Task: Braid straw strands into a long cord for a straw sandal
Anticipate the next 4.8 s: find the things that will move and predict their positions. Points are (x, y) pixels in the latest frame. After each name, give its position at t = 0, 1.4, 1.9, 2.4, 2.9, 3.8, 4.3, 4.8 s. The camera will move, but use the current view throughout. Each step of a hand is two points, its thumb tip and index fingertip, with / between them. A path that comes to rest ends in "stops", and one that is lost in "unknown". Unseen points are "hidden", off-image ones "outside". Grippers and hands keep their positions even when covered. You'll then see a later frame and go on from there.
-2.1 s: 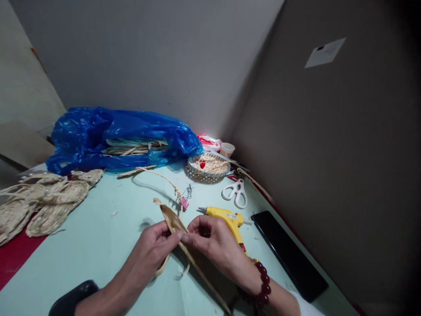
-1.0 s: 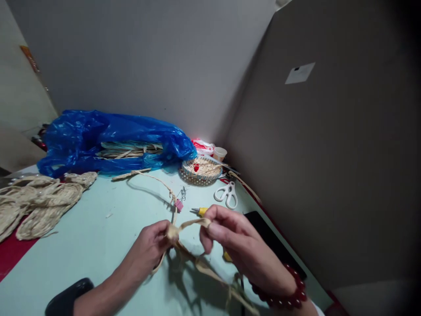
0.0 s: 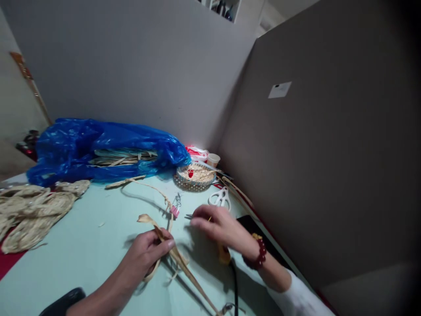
long straw strand with curled tip: (181, 262) (182, 265) (183, 265) (170, 249) (181, 268) (177, 268) (180, 272) (181, 268)
thin straw strip: hidden hidden (193, 267) (244, 234) (286, 159) (233, 212) stops
left hand: (176, 241)/(172, 246) (174, 238)/(174, 244) (176, 237)/(179, 236) (176, 239)/(170, 248) (177, 240)/(172, 244) (177, 235)/(171, 243) (180, 241)/(175, 242) (176, 238)/(176, 239)
right hand: (196, 217)/(197, 219) (174, 241)/(178, 248) (178, 235)/(182, 244) (279, 206)/(266, 217) (276, 175)/(273, 182) (169, 248)/(177, 255) (173, 257)/(180, 261) (175, 248)/(181, 256)

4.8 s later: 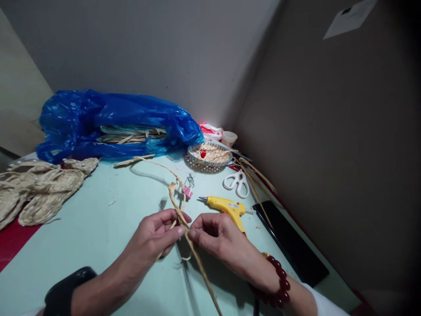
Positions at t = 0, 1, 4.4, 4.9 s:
long straw strand with curled tip: (196, 256) (182, 228) (201, 261) (202, 271)
left hand: (190, 224)/(189, 223) (189, 220)/(185, 228) (190, 227)/(191, 230) (189, 228)/(190, 232)

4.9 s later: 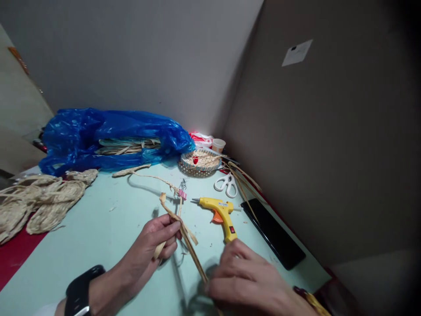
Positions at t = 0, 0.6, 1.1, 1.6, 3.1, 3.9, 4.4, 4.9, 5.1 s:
long straw strand with curled tip: (194, 255) (269, 217) (196, 213) (198, 208) (190, 231) (200, 212) (196, 215) (201, 215) (199, 217)
left hand: (183, 224)/(184, 227) (176, 218)/(177, 211) (183, 217)/(181, 217) (179, 215)/(178, 223) (189, 218)/(185, 225) (190, 221)/(187, 229) (190, 230)/(184, 246) (189, 236)/(187, 257) (191, 223)/(189, 213)
right hand: (224, 311)/(207, 298) (261, 173)/(251, 177) (185, 220)/(187, 231) (187, 212)/(191, 224) (190, 231)/(186, 233) (183, 217)/(190, 227) (187, 223)/(190, 233) (186, 219)/(189, 229) (187, 220)/(188, 225)

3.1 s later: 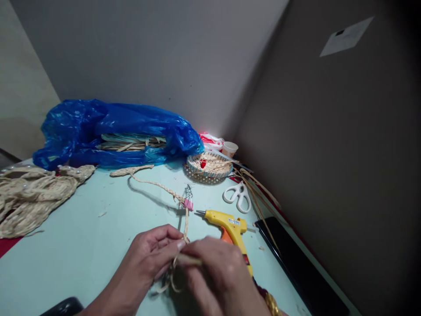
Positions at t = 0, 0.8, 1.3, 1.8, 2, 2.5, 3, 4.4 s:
long straw strand with curled tip: (191, 260) (206, 232) (200, 235) (207, 239) (205, 240) (196, 240) (193, 257) (201, 235)
left hand: (191, 240)/(185, 247) (191, 244)/(187, 252) (191, 259)/(182, 282) (189, 269)/(184, 301) (193, 249)/(191, 231) (189, 238)/(179, 246) (191, 245)/(174, 260) (181, 246)/(181, 248)
right hand: (191, 260)/(186, 262) (183, 237)/(191, 251) (188, 245)/(191, 260) (187, 243)/(190, 257) (188, 244)/(189, 251) (189, 248)/(188, 266) (189, 264)/(192, 278) (197, 254)/(197, 257)

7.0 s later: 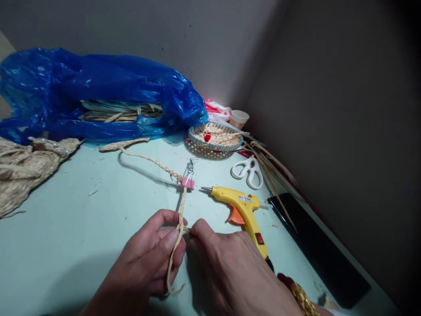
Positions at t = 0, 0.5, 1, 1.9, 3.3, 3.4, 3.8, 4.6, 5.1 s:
braided straw cord: (173, 175) (173, 174) (174, 174) (175, 176) (175, 177) (175, 176) (176, 180) stops
long straw strand with curled tip: (188, 230) (188, 239) (187, 240) hidden hidden hidden hidden (298, 284) outside
left hand: (192, 226)/(184, 227) (189, 224)/(179, 232) (192, 227)/(184, 234) (191, 226)/(171, 246) (191, 270)/(187, 291) (193, 252)/(190, 257) (189, 233)/(189, 233) (191, 244)/(176, 262) (196, 249)/(179, 266)
right hand: (208, 265)/(196, 254) (196, 246)/(195, 257) (194, 246)/(197, 266) (193, 236)/(190, 266) (182, 244)/(181, 275) (186, 242)/(180, 277) (195, 240)/(195, 271) (214, 271)/(202, 272) (186, 291)/(177, 271)

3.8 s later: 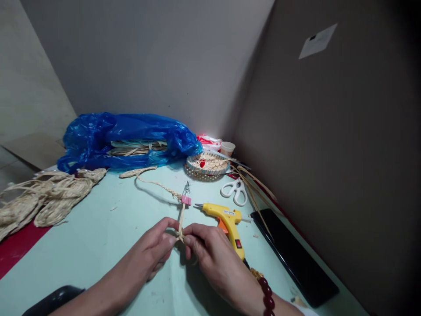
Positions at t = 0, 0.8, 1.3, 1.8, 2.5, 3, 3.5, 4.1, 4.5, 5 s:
braided straw cord: (174, 195) (177, 196) (175, 196) (169, 199) (176, 194) (141, 204) (173, 188) (176, 188) (181, 192) (174, 177)
long straw strand with curled tip: hidden (260, 272) outside (148, 313) (167, 268) hidden hidden hidden hidden hidden
left hand: (182, 233)/(183, 236) (184, 242)/(173, 256) (186, 243)/(175, 258) (180, 247)/(174, 260) (172, 255)/(170, 280) unknown
right hand: (186, 238)/(185, 259) (201, 267)/(192, 265) (178, 272)/(173, 260) outside/(157, 299) (179, 244)/(175, 262) (172, 259)/(164, 262) (179, 239)/(174, 251) (181, 238)/(179, 251) (183, 245)/(179, 250) (196, 185)/(200, 186)

